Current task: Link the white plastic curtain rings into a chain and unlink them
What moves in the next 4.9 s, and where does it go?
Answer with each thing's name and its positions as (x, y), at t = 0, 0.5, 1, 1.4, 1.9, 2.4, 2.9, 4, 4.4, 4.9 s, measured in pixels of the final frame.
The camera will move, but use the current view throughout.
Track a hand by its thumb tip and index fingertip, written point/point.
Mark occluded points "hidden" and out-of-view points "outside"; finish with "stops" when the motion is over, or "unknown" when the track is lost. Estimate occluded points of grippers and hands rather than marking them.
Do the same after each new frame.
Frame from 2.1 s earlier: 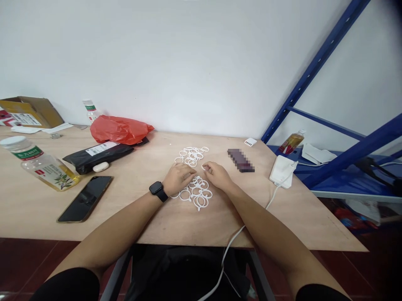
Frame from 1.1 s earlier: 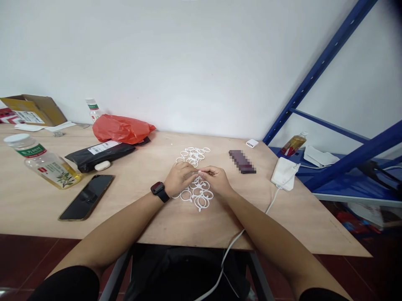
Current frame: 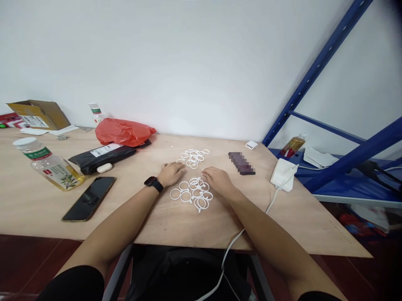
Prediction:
white plastic curtain ring: hidden (185, 165) (199, 172) (198, 175) (198, 175) (198, 177) (202, 177) hidden hidden hidden
left hand: (185, 169)/(186, 167) (185, 166)/(186, 168) (198, 176)/(199, 172) (198, 176)/(197, 174) (198, 175)/(197, 174) (198, 175)/(197, 177) (193, 171)/(194, 166) (193, 172)/(192, 173) (198, 177)/(197, 176) (198, 174)/(198, 174)

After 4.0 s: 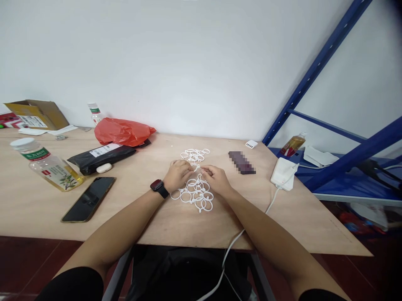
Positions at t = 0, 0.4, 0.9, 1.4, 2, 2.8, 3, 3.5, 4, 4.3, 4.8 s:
white plastic curtain ring: hidden hidden hidden hidden hidden hidden (201, 168) (209, 168) (210, 166) stops
right hand: (202, 171)/(199, 168) (202, 170)/(200, 170) (201, 172)/(199, 173) (203, 170)/(200, 171) (201, 176)/(199, 177) (201, 174)/(199, 168) (202, 174)/(199, 169) (213, 168)/(214, 173) (214, 163)/(212, 169) (201, 172)/(199, 168) (202, 172)/(199, 171)

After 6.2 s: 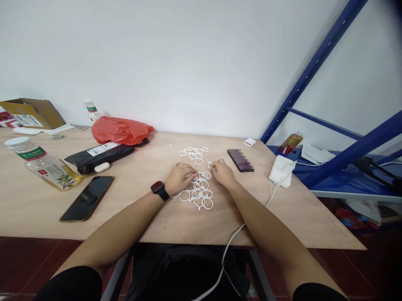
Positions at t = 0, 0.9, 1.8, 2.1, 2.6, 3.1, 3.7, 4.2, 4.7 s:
white plastic curtain ring: (210, 164) (196, 170) (198, 171) hidden hidden hidden hidden hidden hidden
white plastic curtain ring: hidden hidden hidden hidden (202, 163) (196, 170) (197, 172) stops
right hand: (212, 167)/(211, 168) (200, 171)/(196, 169) (201, 170)/(199, 169) (205, 166)/(201, 161) (201, 169)/(197, 168) (198, 173)/(194, 165) (200, 172)/(196, 172) (199, 171)/(197, 172) (206, 165)/(202, 163)

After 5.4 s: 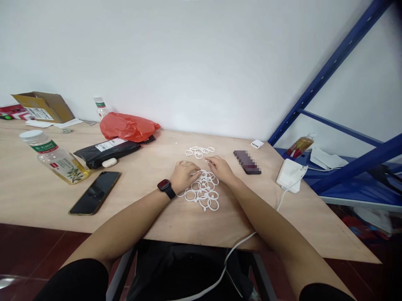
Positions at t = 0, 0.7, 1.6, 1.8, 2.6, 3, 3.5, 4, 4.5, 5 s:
white plastic curtain ring: (207, 160) (205, 159) (204, 158) (205, 157) (205, 169) hidden hidden hidden hidden hidden
white plastic curtain ring: hidden hidden hidden hidden (196, 151) (203, 158) (204, 158) (205, 158) (205, 159) (208, 170)
left hand: (202, 172)/(200, 171) (204, 159)/(205, 159) (204, 156)/(203, 157) (202, 154)/(202, 155) (198, 154)/(196, 149) (204, 150)/(204, 150) (205, 156)/(206, 155) (205, 156)/(206, 157) (204, 156)/(205, 157) (196, 158)/(196, 156)
right hand: (210, 163)/(204, 158) (204, 159)/(204, 158) (204, 156)/(204, 157) (206, 155)/(205, 156) (207, 157)/(206, 157) (202, 162)/(202, 156) (204, 160)/(205, 163) (206, 157)/(205, 157) stops

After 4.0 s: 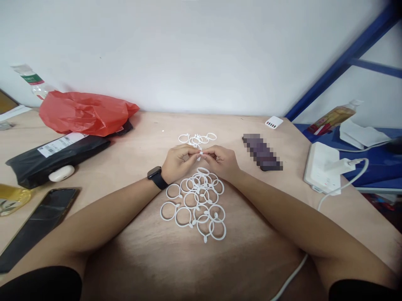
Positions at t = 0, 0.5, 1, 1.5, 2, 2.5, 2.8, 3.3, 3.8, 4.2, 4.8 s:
white plastic curtain ring: (200, 156) (201, 157) (207, 171) (207, 171) hidden hidden hidden hidden hidden hidden hidden
white plastic curtain ring: hidden hidden (195, 149) (198, 154) (199, 159) (199, 160) (200, 161) (202, 165) (202, 163) (202, 163) hidden
left hand: (200, 155)/(202, 155) (199, 153)/(201, 154) (189, 153)/(190, 150) (190, 154)/(191, 155) (197, 154)/(196, 154) (201, 157)/(199, 157) (200, 157)/(198, 158) (200, 158)/(198, 161) (195, 158)/(195, 158) (199, 158)/(201, 158) (198, 155)/(199, 153)
right hand: (202, 155)/(200, 154) (202, 154)/(203, 155) (202, 154)/(204, 158) (199, 159)/(196, 151) (199, 157)/(196, 152) (202, 156)/(200, 157) (202, 156)/(200, 158) (204, 157)/(204, 160) (208, 147)/(206, 146) (207, 146)/(205, 145) (201, 153)/(200, 152)

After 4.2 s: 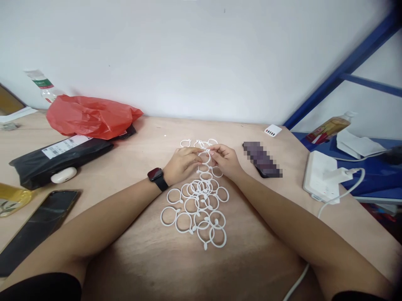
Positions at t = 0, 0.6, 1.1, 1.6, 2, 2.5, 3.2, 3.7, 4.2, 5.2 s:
white plastic curtain ring: (204, 156) (202, 162) (200, 165) (191, 172) (191, 172) hidden hidden hidden hidden hidden
white plastic curtain ring: (185, 143) (185, 143) (185, 143) (187, 146) (194, 152) (201, 159) (203, 163) hidden hidden hidden
white plastic curtain ring: (212, 141) (212, 141) (212, 141) (212, 141) (212, 141) (212, 141) (212, 141) (213, 142) (205, 151) (200, 157)
left hand: (200, 164)/(202, 163) (199, 160)/(201, 158) (199, 161)/(203, 160) (190, 156)/(188, 151) (197, 158)/(193, 158) (200, 167)/(202, 156) (201, 167)/(208, 159) (203, 178)/(210, 163) (197, 157)/(199, 153) (198, 158)/(199, 156)
right hand: (209, 152)/(207, 151) (203, 159)/(202, 157) (202, 160)/(201, 160) (203, 164)/(198, 164) (206, 155)/(203, 150) (205, 158)/(202, 155) (204, 159)/(203, 159) (213, 154)/(208, 142) (209, 154)/(205, 147) (203, 164)/(198, 153)

